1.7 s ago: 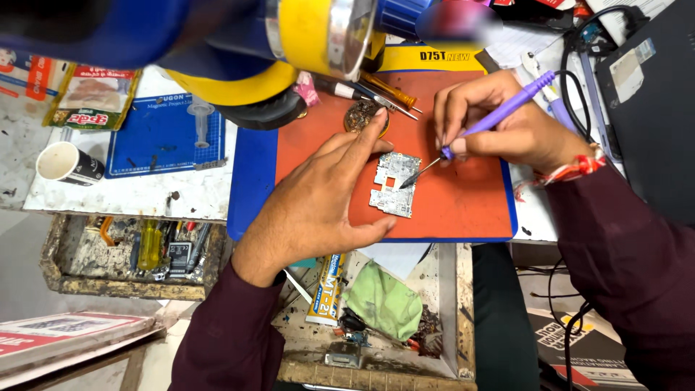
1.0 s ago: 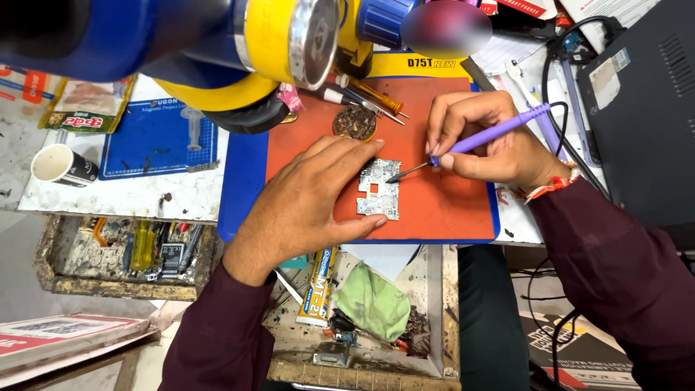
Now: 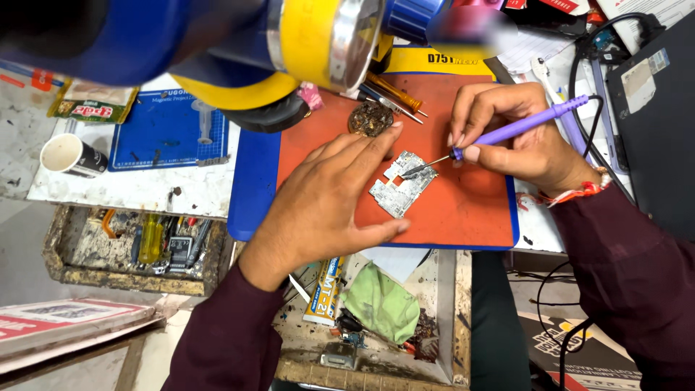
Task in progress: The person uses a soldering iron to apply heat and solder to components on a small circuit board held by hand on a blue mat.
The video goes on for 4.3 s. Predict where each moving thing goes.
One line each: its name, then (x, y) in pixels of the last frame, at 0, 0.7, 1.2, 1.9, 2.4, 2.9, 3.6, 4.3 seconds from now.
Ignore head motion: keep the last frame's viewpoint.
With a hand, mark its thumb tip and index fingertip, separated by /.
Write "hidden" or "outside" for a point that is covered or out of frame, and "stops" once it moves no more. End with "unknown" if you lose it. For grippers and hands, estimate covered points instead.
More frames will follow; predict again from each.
small circuit board: (403, 185) (385, 186) stops
left hand: (391, 217)/(398, 119) (384, 206)/(389, 118) (378, 206)/(393, 119) stops
right hand: (467, 153)/(470, 151) (463, 150)/(473, 148) (456, 155)/(465, 150) stops

